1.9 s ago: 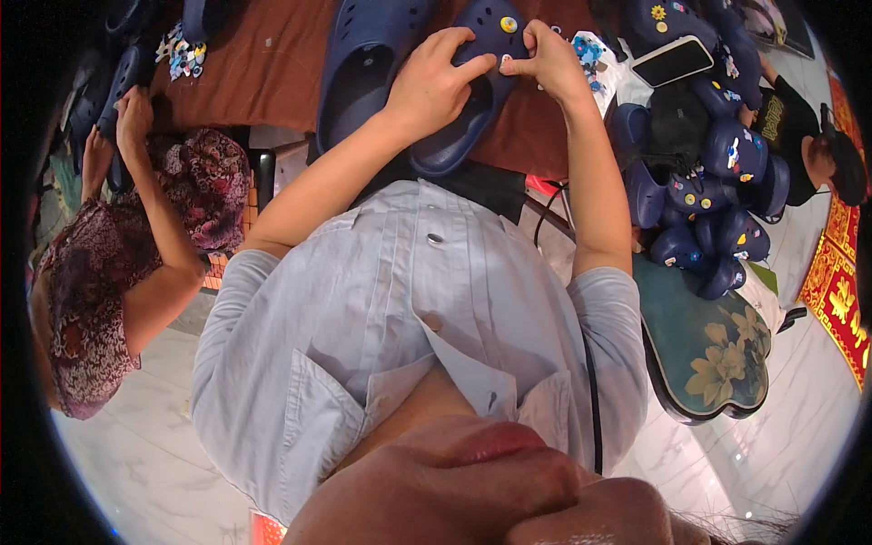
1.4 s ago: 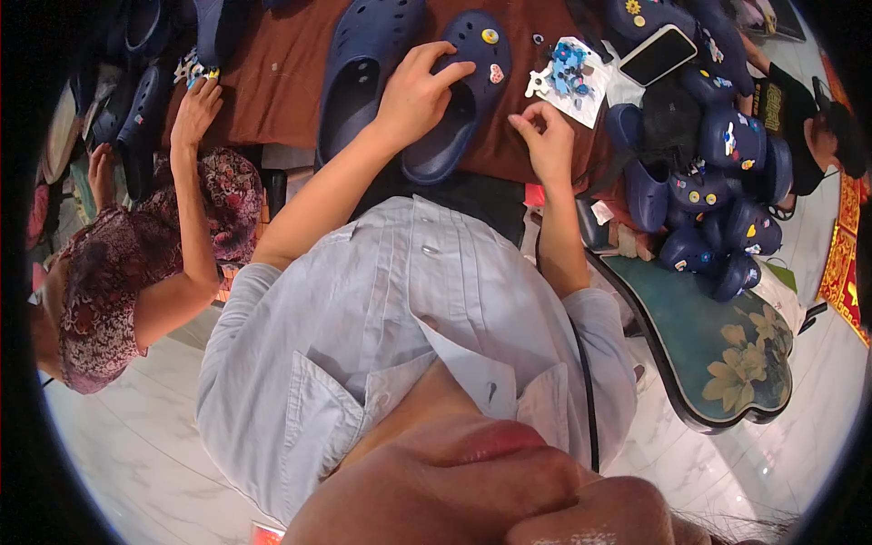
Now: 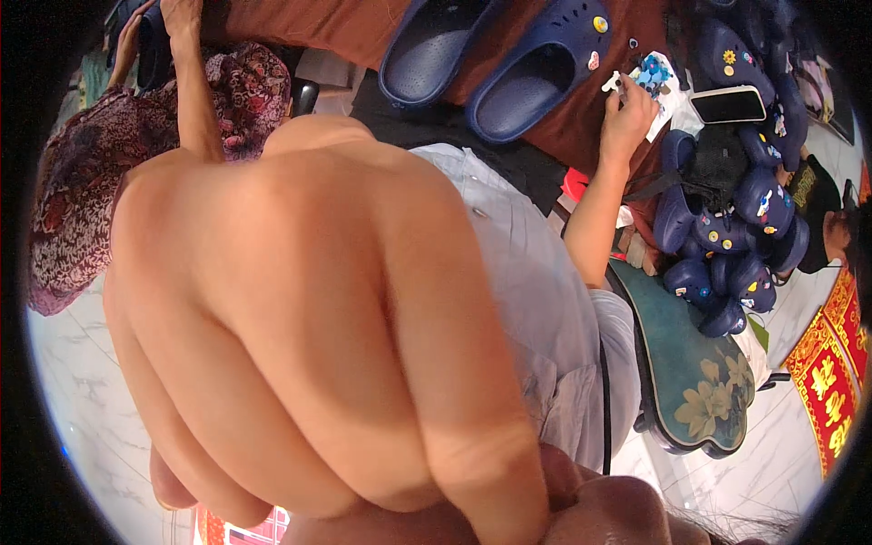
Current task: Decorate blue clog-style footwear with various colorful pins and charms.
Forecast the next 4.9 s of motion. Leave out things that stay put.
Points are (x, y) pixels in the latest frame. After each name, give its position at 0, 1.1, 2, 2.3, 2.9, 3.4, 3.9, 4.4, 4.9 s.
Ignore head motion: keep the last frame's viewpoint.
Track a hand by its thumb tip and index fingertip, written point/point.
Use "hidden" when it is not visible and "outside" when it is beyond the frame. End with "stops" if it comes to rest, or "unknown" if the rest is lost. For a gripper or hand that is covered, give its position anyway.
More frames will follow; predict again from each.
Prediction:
white bunny charm: (613, 83) (507, 26) outside outside outside outside outside outside outside
left hand: (304, 271)/(354, 204) (487, 19)/(486, 1) outside outside outside outside outside outside outside
right hand: (615, 95)/(622, 79) (538, 82)/(553, 74) (523, 78)/(527, 68) (523, 81)/(525, 69) (519, 82)/(523, 71) stops

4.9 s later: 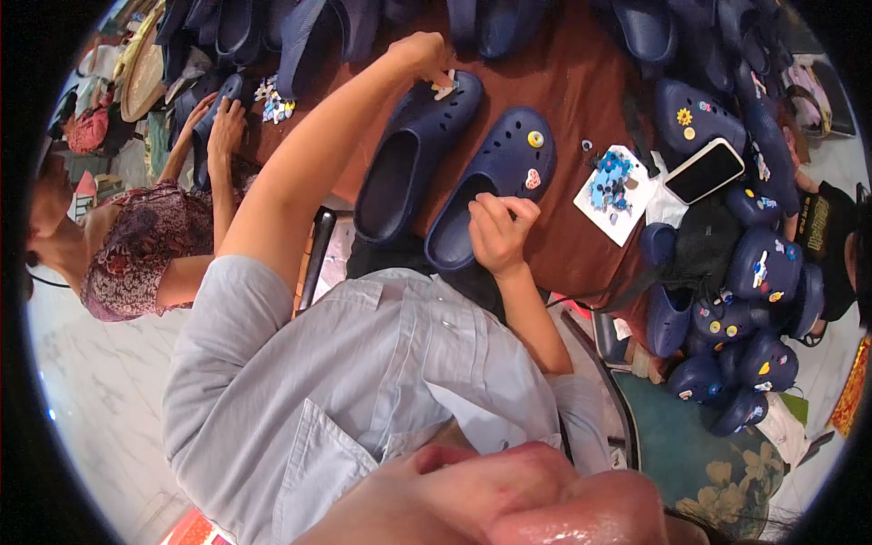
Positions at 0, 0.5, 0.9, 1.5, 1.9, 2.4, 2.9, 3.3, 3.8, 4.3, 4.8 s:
blue lettering charm: hidden hidden hidden hidden (614, 187) (555, 191) (392, 87) (441, 99) (454, 104) (444, 103) (447, 106)
left hand: (441, 88)/(431, 73) (442, 65)/(423, 68) (439, 79)/(423, 66) (519, 126)/(527, 109) (558, 172)/(565, 162) (543, 188)/(558, 169) (383, 92)/(386, 93) (429, 92)/(428, 92) (461, 96)/(465, 94) (450, 96)/(454, 92) (475, 90)/(487, 87)
right hand: (475, 216)/(472, 206) (479, 214)/(476, 203) (476, 213)/(475, 202) (598, 205)/(613, 201) (600, 199)/(610, 198) (557, 202)/(563, 202) (478, 198)/(497, 170) (497, 195)/(500, 169) (495, 194)/(501, 168) stops

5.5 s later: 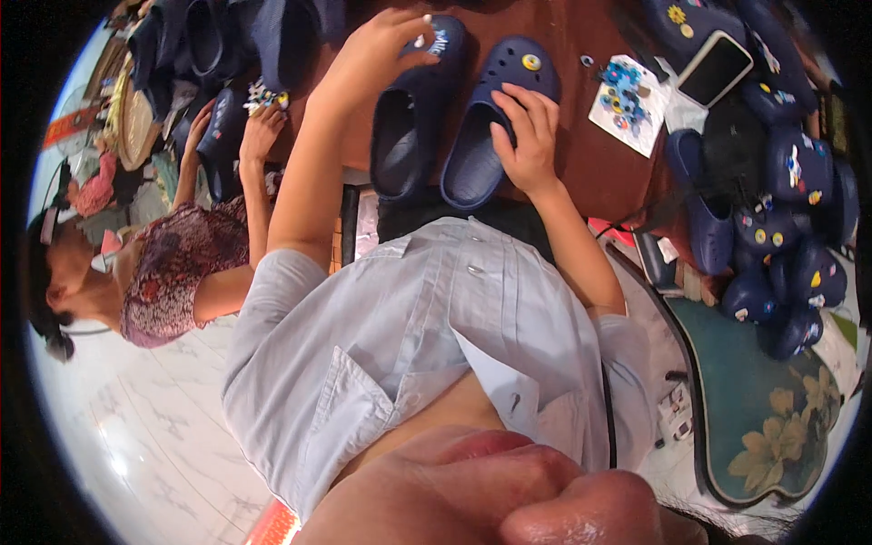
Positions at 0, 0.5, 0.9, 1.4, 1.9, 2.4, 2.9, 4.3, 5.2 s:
small light blue charm: hidden hidden (614, 73) (555, 78) (472, 93) (420, 89) (381, 88) (400, 64) (391, 70)
left hand: (428, 56)/(426, 38) (440, 100)/(437, 95) (442, 96)/(440, 91) (463, 104)/(461, 92) (472, 113)/(471, 92) (420, 102)/(413, 89) (380, 97)/(374, 87) (399, 71)/(393, 62) (382, 81)/(384, 72)
right hand: (493, 128)/(493, 99) (613, 112)/(616, 100) (609, 79)/(614, 66) (592, 66)/(593, 55) (476, 98)/(477, 89) (452, 128)/(439, 103) (460, 127)/(433, 110) (454, 130)/(426, 115) (437, 137)/(412, 122)

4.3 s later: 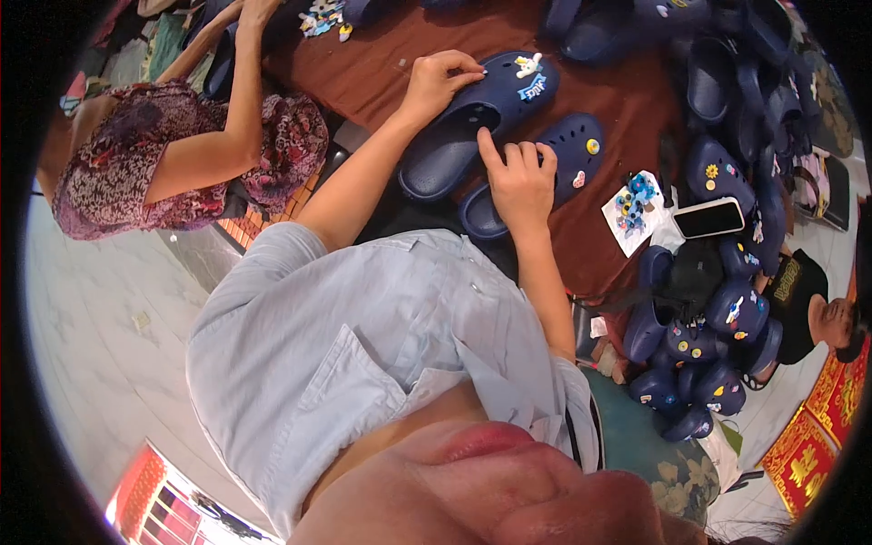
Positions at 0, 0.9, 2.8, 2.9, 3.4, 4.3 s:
left hand: (480, 78)/(480, 67) (462, 76)/(468, 70) (494, 106)/(499, 95) (494, 110)/(499, 99) (500, 107)/(504, 95) (484, 95)/(495, 84)
right hand: (499, 160)/(487, 133) (482, 157)/(472, 131) (752, 290)/(786, 340) (753, 354)/(764, 428) (581, 198)/(587, 185) (628, 227)/(634, 220)

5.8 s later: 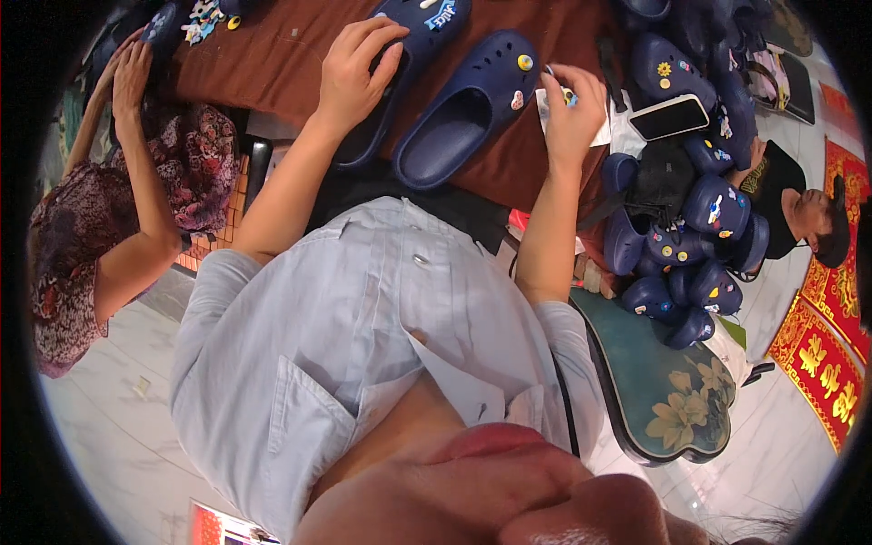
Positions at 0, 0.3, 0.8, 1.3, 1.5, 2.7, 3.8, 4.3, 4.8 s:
lavender heart charm: (548, 69) (505, 51) stops
pale blue bow charm: hidden hidden hidden hidden hidden (572, 130) (478, 59) hidden hidden
right hand: (546, 78)/(552, 72) (508, 58)/(514, 52) (506, 58)/(511, 52) (516, 67)/(506, 55) (509, 68)/(501, 56) (566, 135)/(574, 124) (487, 59)/(492, 59) (454, 99)/(473, 78) (462, 83)/(469, 79)

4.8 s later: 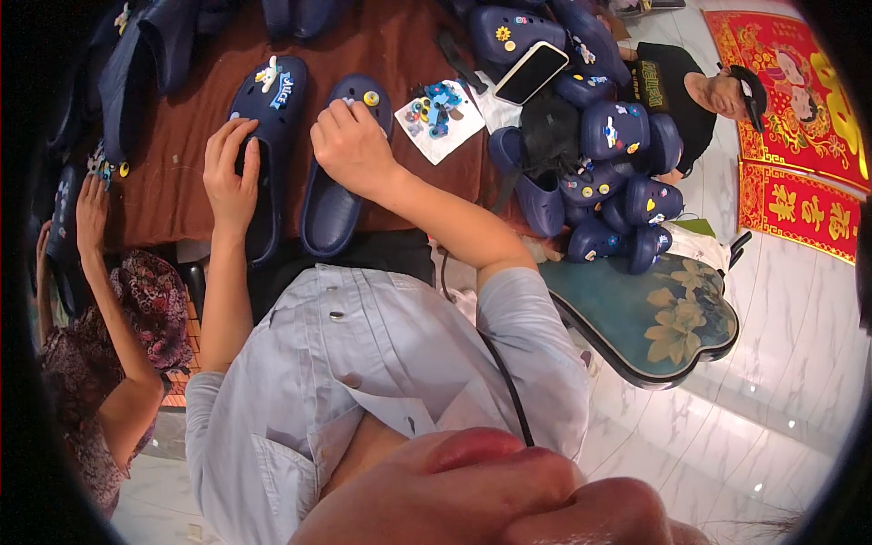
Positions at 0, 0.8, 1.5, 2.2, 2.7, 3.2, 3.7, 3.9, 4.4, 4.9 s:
small pale lavender charm: hidden hidden hidden hidden (414, 110) (281, 100) (245, 113) (239, 126) (241, 131) (242, 134)
left hand: (250, 140)/(252, 121) (251, 140)/(252, 122) (255, 136)/(254, 120) (257, 135)/(256, 120) (260, 137)/(258, 119) (254, 138)/(243, 129) (231, 144)/(218, 124) stops
right hand: (326, 142)/(330, 136) (381, 142)/(397, 117) (464, 123)/(468, 113) (419, 136)/(424, 124) (414, 118)/(418, 112) (290, 102)/(292, 89) (258, 91)/(257, 82) (246, 122)/(243, 113) (256, 122)/(243, 125) (258, 121)/(248, 124)

